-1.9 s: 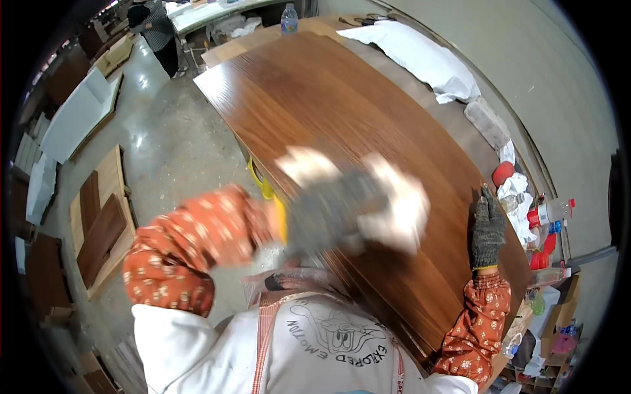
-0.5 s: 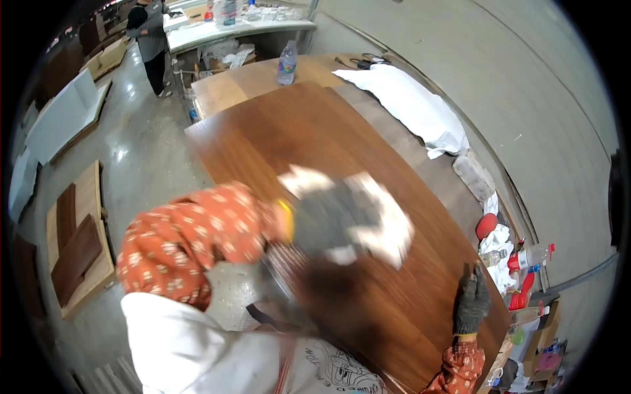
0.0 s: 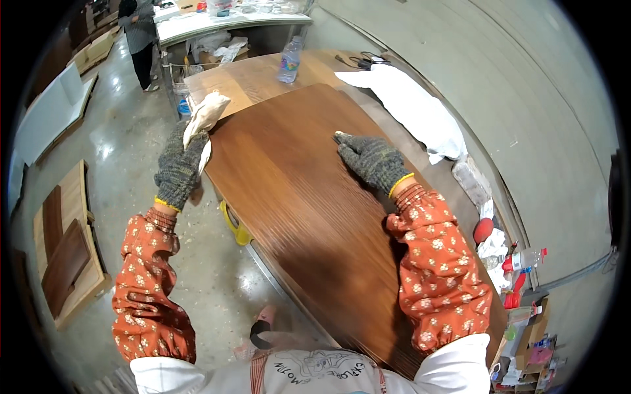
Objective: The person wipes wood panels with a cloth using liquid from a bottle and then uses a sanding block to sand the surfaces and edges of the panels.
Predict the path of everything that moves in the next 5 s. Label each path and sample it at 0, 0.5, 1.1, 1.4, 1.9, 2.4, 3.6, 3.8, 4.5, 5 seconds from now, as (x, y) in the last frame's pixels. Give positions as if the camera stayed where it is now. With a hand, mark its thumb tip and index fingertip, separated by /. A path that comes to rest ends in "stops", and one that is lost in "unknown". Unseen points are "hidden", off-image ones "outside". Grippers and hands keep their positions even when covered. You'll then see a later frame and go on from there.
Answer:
stained cream wiping cloth: (204, 120) (196, 120) (202, 116) (205, 118) (203, 113) (198, 114) (247, 148) (258, 149) (375, 125) (459, 374)
glossy brown wood panel: (325, 212) (325, 212) (325, 212) (325, 212) (325, 212) (325, 212) (325, 212) (325, 212) (394, 311) (408, 319)
left hand: (204, 138)/(194, 122) (195, 141)/(183, 129) (203, 136)/(190, 125) (208, 143)/(193, 129) (206, 140)/(193, 126) (201, 137)/(189, 124) (235, 172)/(235, 140) (243, 174)/(250, 148) (363, 134)/(373, 115) (435, 386)/(454, 379)
right hand: (343, 147)/(344, 139) (299, 119)/(305, 119) (289, 99)/(300, 99) (292, 104)/(303, 101) (293, 98)/(304, 96) (283, 98)/(300, 95) (289, 114)/(295, 116) (321, 116)/(327, 118) outside/(486, 393) outside

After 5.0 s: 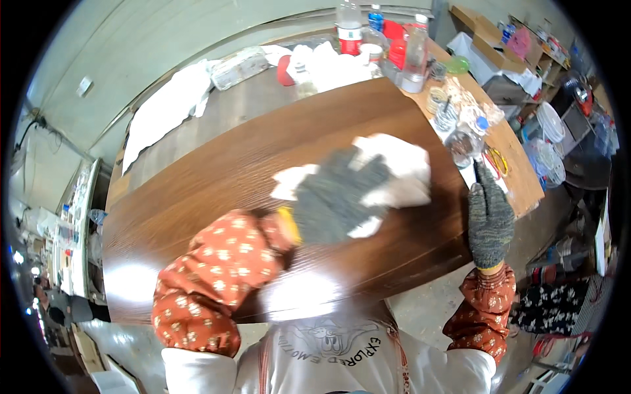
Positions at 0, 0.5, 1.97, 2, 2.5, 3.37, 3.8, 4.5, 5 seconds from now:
stained cream wiping cloth: (380, 175) (145, 186) (179, 182) (178, 184) (181, 189) (182, 173) (204, 175) (266, 127) (241, 128)
glossy brown wood panel: (291, 202) (304, 195) (267, 209) stops
clear plastic bottle with white cap: (306, 87) (306, 87) (313, 91) (311, 93) (267, 93) (296, 117) (247, 152) (327, 90) (379, 97)
left hand: (372, 213)/(384, 184) (151, 200)/(146, 176) (189, 196)/(175, 185) (189, 197)/(176, 186) (193, 198)/(184, 182) (179, 179)/(178, 171) (207, 180)/(210, 164) (278, 145)/(278, 127) (243, 145)/(246, 128)
right hand: (476, 188)/(479, 168) (471, 199)/(472, 190) (293, 70)/(294, 60) (294, 70)/(294, 61) (255, 59)/(240, 19) (309, 131)/(286, 95) (250, 154)/(239, 138) (325, 118)/(332, 67) (356, 119)/(370, 73)

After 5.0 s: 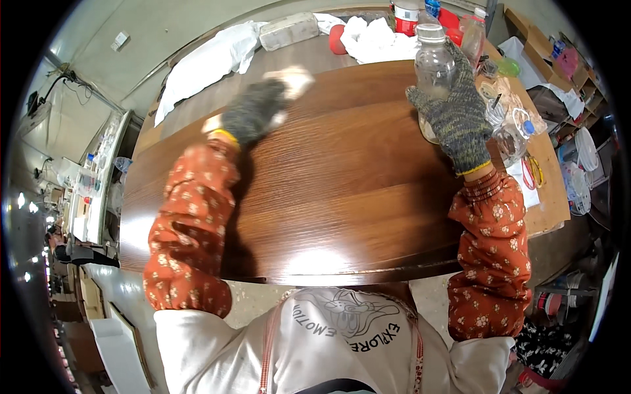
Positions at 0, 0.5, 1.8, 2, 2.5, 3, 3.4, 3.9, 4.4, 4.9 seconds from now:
stained cream wiping cloth: (281, 89) (215, 121) (398, 159) (427, 204) (353, 192) (270, 181) (433, 192) (452, 182) (482, 181) (345, 67)
clear plastic bottle with white cap: (435, 77) (396, 87) (529, 212) (519, 217) (416, 249) (457, 174) (507, 121) (510, 101) (552, 138) (555, 153)
left hand: (281, 106)/(286, 89) (220, 131)/(217, 118) (383, 182)/(406, 162) (401, 223)/(424, 197) unknown
right hand: (409, 95)/(428, 49) (391, 96)/(387, 59) (522, 233)/(548, 206) (508, 239)/(531, 192) (444, 237)/(438, 219) (475, 178)/(444, 159) (507, 154)/(519, 104) (508, 128)/(516, 81) (542, 156)/(552, 115) (545, 171)/(558, 121)

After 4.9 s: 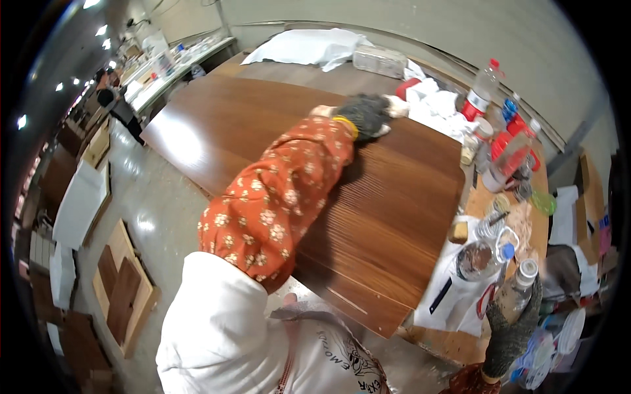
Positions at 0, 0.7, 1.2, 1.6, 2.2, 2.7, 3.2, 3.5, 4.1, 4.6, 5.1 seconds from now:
stained cream wiping cloth: (385, 110) (254, 172) (167, 119) (297, 118) (200, 85) (186, 100) (196, 76) (225, 74) (188, 93) (192, 88) (199, 90)
clear plastic bottle with white cap: (515, 294) (337, 170) (290, 135) (305, 117) (254, 108) (176, 105) (197, 87) (241, 110) (282, 137) (268, 132) (255, 128)
left hand: (385, 119)/(396, 107) (251, 182)/(264, 164) (169, 126)/(171, 116) (301, 130)/(314, 115) (198, 92)/(201, 86) (175, 108)/(180, 100) (191, 81)/(196, 72) (226, 77)/(232, 70) (185, 104)/(188, 95) (188, 100)/(193, 92) (195, 101)/(202, 91)
right hand: (491, 303)/(541, 266) (324, 194)/(351, 133) (283, 154)/(296, 104) (298, 132)/(312, 85) (248, 122)/(263, 84) (177, 110)/(175, 101) (195, 102)/(196, 93) (234, 115)/(256, 89) (269, 143)/(306, 117) (256, 137)/(290, 109) (242, 134)/(278, 105)

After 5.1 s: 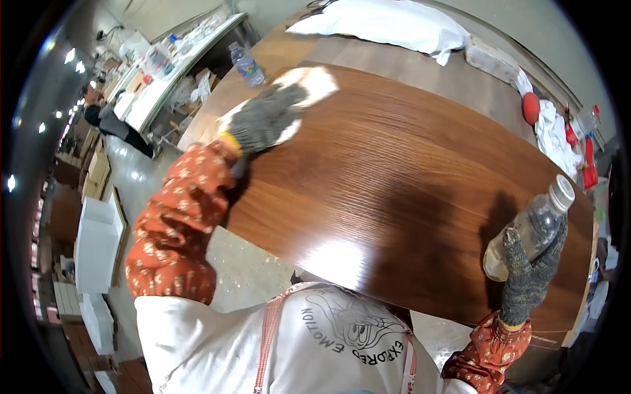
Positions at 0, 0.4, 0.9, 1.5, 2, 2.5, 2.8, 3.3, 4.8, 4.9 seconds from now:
stained cream wiping cloth: (299, 96) (288, 92) (293, 126) (265, 139) (232, 173) (274, 127) (318, 73) (237, 206) (237, 242) (215, 231)
glossy brown wood panel: (399, 177) (399, 177) (399, 177) (399, 177) (399, 177) (370, 197) (403, 189) (435, 171) stops
clear plastic bottle with white cap: (527, 230) (528, 226) (524, 234) (305, 192) (221, 167) (233, 164) (302, 308) (281, 286) (234, 279) (229, 273)
left hand: (296, 117)/(310, 98) (278, 112)/(286, 96) (276, 157)/(297, 138) (250, 162)/(256, 147) (228, 176)/(234, 151) (259, 142)/(268, 132) (305, 76)/(318, 66) (227, 227)/(231, 214) (223, 259)/(228, 243) (208, 256)/(206, 239)
right hand: (508, 234)/(554, 204) (508, 233)/(554, 206) (512, 237)/(551, 213) (284, 201)/(337, 144) (224, 196)/(225, 147) (226, 185)/(244, 127) (289, 297)/(344, 303) (270, 294)/(295, 260) (241, 299)/(237, 264) (236, 298)/(239, 262)

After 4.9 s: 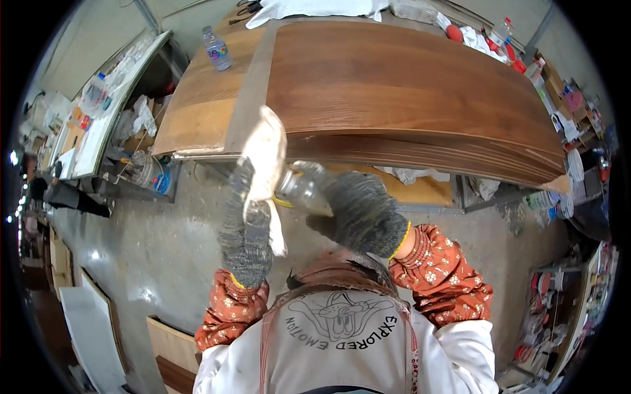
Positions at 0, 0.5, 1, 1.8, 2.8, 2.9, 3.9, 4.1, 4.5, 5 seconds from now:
stained cream wiping cloth: (264, 167) (304, 117) (359, 113) (435, 123) (525, 141) (526, 141) (450, 167) (481, 243) (489, 271) (443, 162)
clear plastic bottle with white cap: (308, 191) (492, 166) (526, 169) (548, 193) (574, 208) (574, 210) (542, 91) (522, 80) (517, 82) (517, 82)
yellowish sanding block: hidden hidden hidden hidden hidden hidden (525, 124) (525, 124) (525, 124) (523, 100)
left hand: (260, 204)/(254, 182) (309, 142)/(308, 116) (356, 147)/(353, 118) (427, 155)/(441, 125) (516, 166)/(531, 146) (517, 166)/(532, 147) (459, 202)/(455, 182) (486, 250)/(477, 238) (485, 261)/(475, 253) (454, 196)/(446, 178)
right hand: (323, 218)/(315, 171) (468, 183)/(491, 135) (509, 179)/(527, 144) (534, 199)/(555, 180) (565, 212)/(580, 205) (565, 213)/(581, 206) (527, 88)/(538, 81) (510, 77)/(518, 74) (503, 79)/(506, 74) (516, 127)/(514, 121)

